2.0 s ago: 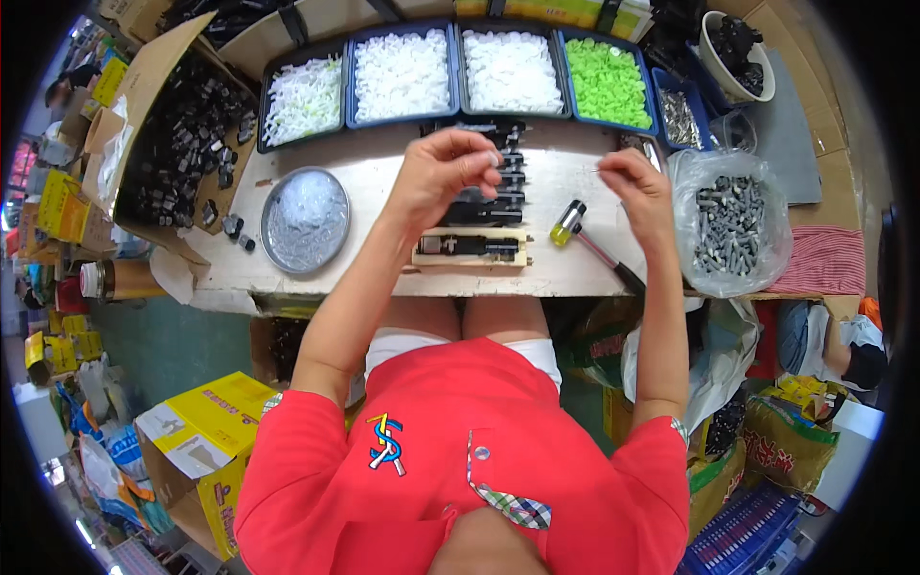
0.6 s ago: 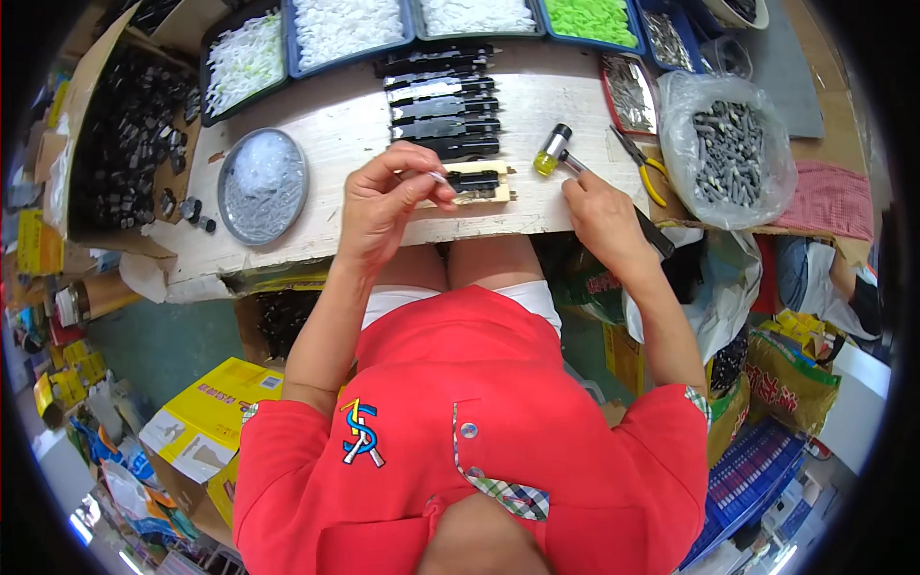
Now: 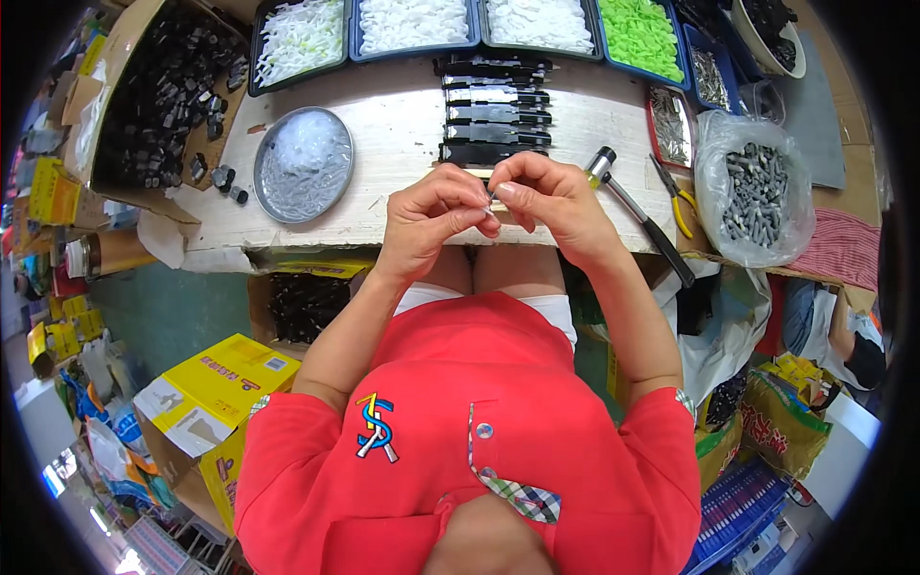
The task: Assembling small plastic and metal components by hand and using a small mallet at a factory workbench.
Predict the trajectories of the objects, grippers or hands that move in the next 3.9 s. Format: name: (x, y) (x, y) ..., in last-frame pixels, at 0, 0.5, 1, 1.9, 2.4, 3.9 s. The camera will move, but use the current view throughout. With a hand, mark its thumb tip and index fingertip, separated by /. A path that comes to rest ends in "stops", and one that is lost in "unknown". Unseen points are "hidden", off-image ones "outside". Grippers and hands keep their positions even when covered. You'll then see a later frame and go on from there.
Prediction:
small white plastic wheel: (487, 208) (474, 193) (472, 187) hidden hidden hidden
left hand: (479, 214)/(481, 206) (465, 193)/(469, 186) (474, 203)/(475, 176) (530, 150)/(525, 131) (600, 33)/(605, 34) (641, 42)/(640, 33)
right hand: (502, 186)/(495, 189) (491, 202)/(488, 187) (497, 203)/(495, 195) (626, 139)/(626, 131) (668, 130)/(664, 128) (668, 130)/(665, 121)

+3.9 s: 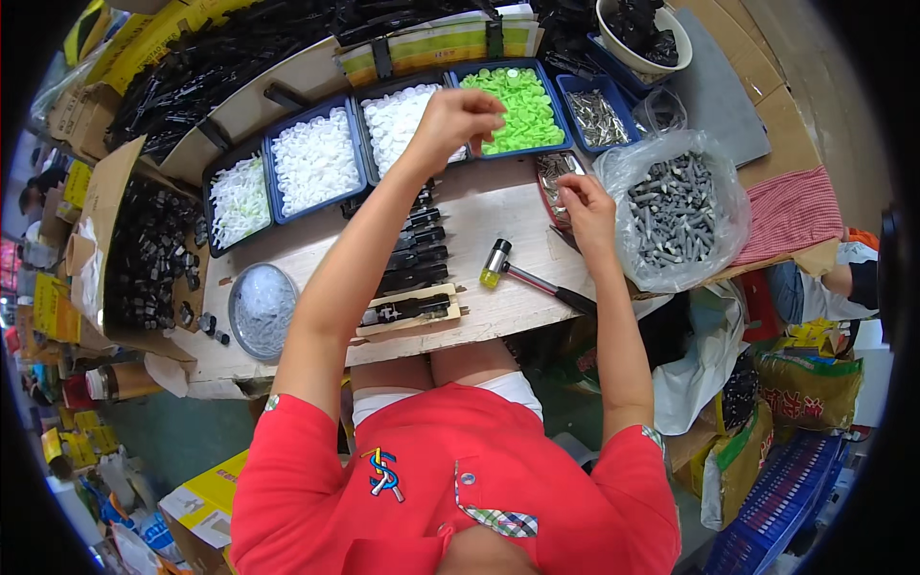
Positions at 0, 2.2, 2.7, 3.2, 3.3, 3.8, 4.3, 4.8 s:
small green plastic wheel: (502, 115) (411, 299) (405, 302) (398, 305) (397, 305) stops
thin metal pin: (559, 183) (411, 302) hidden hidden hidden hidden hidden hidden
left hand: (503, 123)/(503, 112) (390, 309)/(386, 301) (401, 313)/(398, 313) (412, 308)/(406, 303) (416, 308)/(411, 305) (290, 218)/(282, 213) (246, 173)/(248, 165) (242, 168)/(245, 160)
right hand: (562, 191)/(558, 183) (424, 305)/(423, 300) (423, 307)/(418, 305) (616, 189)/(614, 181) (671, 192)/(671, 185) (664, 216)/(667, 199) (667, 206)/(673, 199) (670, 214)/(675, 204)

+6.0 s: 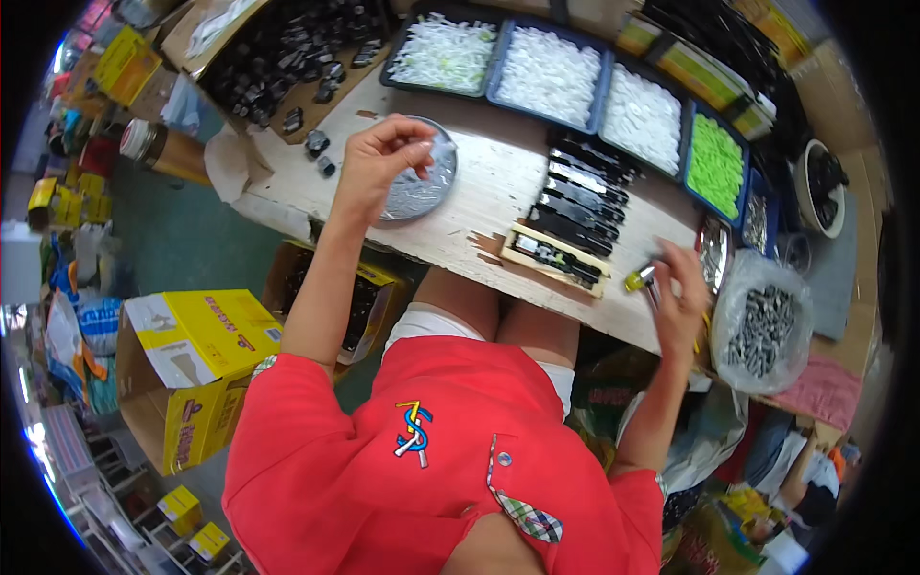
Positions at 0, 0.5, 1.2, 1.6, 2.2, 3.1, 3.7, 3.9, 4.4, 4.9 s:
small grey plastic cylinder: (676, 261) (573, 235) (580, 259) (587, 272) (579, 268) (578, 264) (577, 265) (576, 266) (572, 266) (569, 270)
thin white plastic lever: (434, 139) (549, 225) (568, 255) (564, 264) (561, 259) (560, 256) (558, 257) hidden hidden hidden
left hand: (428, 148)/(433, 134) (543, 227)/(547, 217) (554, 258)/(572, 249) (550, 262)/(559, 240) (549, 264)/(558, 244) (549, 264)/(555, 246) (549, 264)/(553, 248) (549, 266)/(549, 256) (548, 266)/(545, 261) (542, 268)/(541, 263)
right hand: (658, 267)/(662, 245) (584, 253)/(587, 233) (587, 268)/(578, 255) (599, 280)/(603, 280) (588, 276)/(596, 274) (590, 270)/(595, 271) (587, 268)/(592, 268) (586, 270)/(592, 270) (583, 269)/(596, 275) (737, 118)/(741, 123)

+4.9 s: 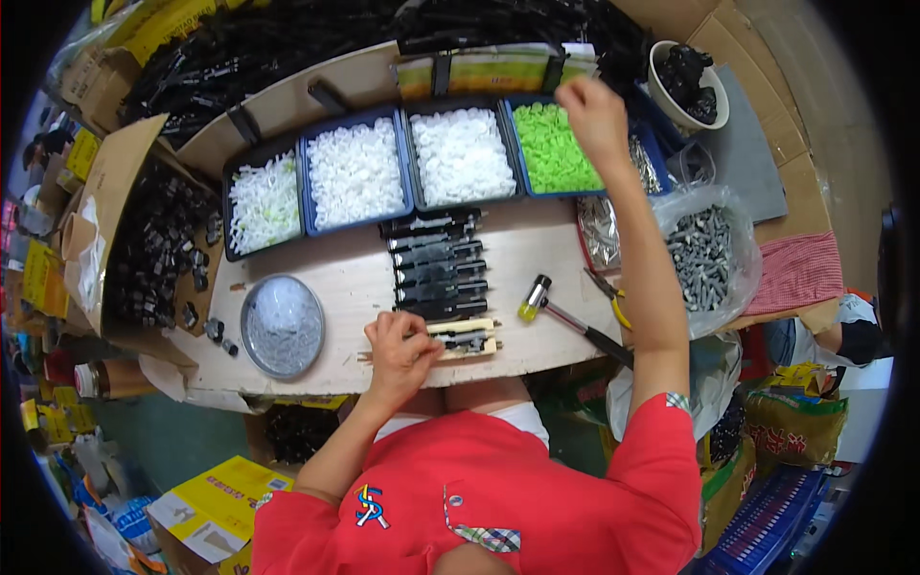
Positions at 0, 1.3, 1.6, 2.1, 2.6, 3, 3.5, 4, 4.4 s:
small mallet with yellow head: (571, 321) (571, 321) (570, 320) (534, 366) (529, 367) (524, 367) (497, 352) (468, 339) (505, 373)
long black plastic cover: hidden (424, 340) (445, 338) (451, 335) (450, 336) (451, 335) (439, 337) (435, 333) (430, 342)
left hand: (439, 351)/(434, 349) (410, 355)/(409, 328) (410, 353)/(432, 333) (413, 349)/(442, 335) (410, 353)/(444, 334) (407, 351)/(442, 335) (411, 348)/(415, 325) (449, 383)/(456, 365) (392, 352)/(381, 325)
right hand: (556, 95)/(565, 94) (443, 349)/(433, 328) (552, 317)/(557, 291) (508, 351)/(504, 330) (497, 348)/(503, 334) (501, 352)/(503, 337) (468, 339)/(464, 327) (432, 330)/(443, 326) (483, 352)/(477, 335)

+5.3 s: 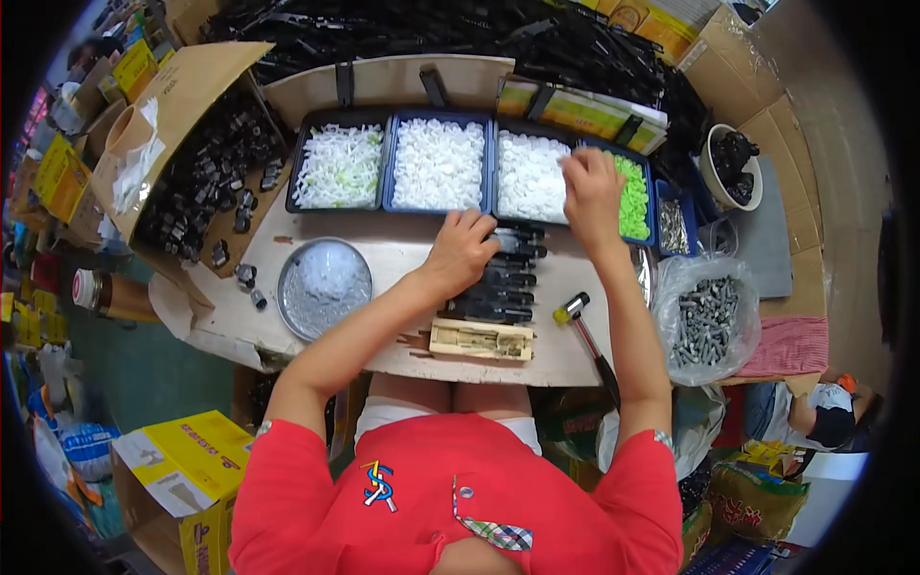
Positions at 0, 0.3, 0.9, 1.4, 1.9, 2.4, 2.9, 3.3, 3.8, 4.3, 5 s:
black plastic half shell: hidden hidden (597, 145) (540, 179) stops
long black plastic housing: hidden hidden hidden hidden (659, 19) (462, 356) (474, 359) (485, 361) stops
small black and silver block: (259, 299) (259, 299) (259, 299) (259, 299) (262, 290) (266, 306) (371, 309) (411, 319) (451, 328) stops
left hand: (488, 250)/(493, 245) (338, 246)/(337, 237) (253, 282)/(243, 270) (254, 287)/(252, 286) (281, 292)/(271, 280) (283, 303)/(269, 291) (359, 306)/(366, 296) (452, 321)/(448, 317) (447, 324)/(448, 322) (456, 174)/(448, 158) (471, 182)/(471, 175)
right hand: (574, 179)/(562, 165) (553, 69)/(543, 58) (620, 125)/(625, 118) (547, 25)/(545, 19) (663, 14)/(661, 12) (499, 336)/(491, 314) (461, 347)/(459, 321) (495, 345)/(494, 332) (494, 342)/(493, 329) (637, 263)/(639, 257) (636, 268)/(637, 265)

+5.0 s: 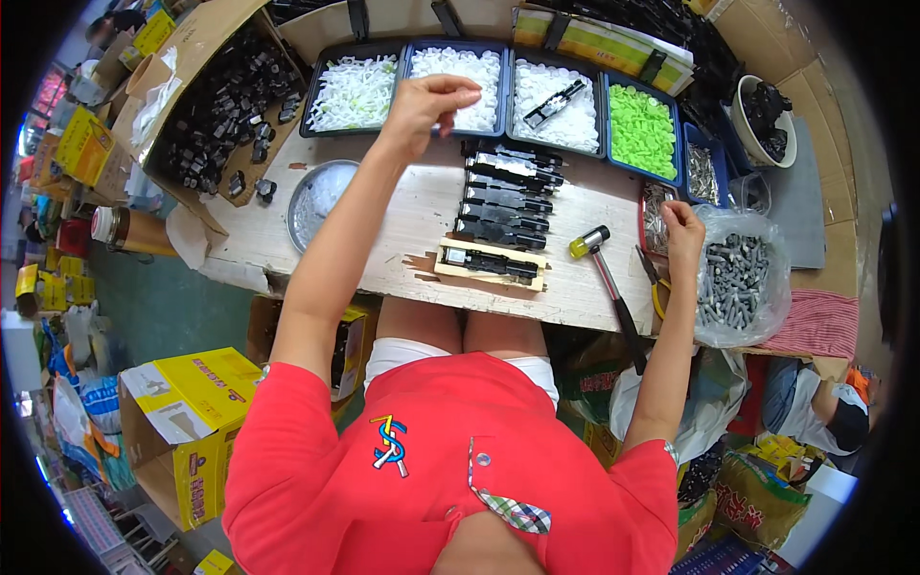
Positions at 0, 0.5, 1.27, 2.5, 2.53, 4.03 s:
small white plastic wheel: (477, 95) (486, 236) (472, 248) hidden hidden hidden
thin metal pin: (663, 206) (499, 237) (477, 241) hidden hidden hidden
left hand: (478, 99)/(479, 93) (471, 226)/(482, 227) (467, 253)/(480, 228) (465, 249)/(469, 232) (466, 248)/(470, 232) (510, 239)/(513, 226)
right hand: (661, 208)/(662, 206) (511, 238)/(508, 237) (485, 235)/(483, 236) (484, 255)/(484, 251) (484, 256)/(483, 250) (542, 211)/(545, 205)

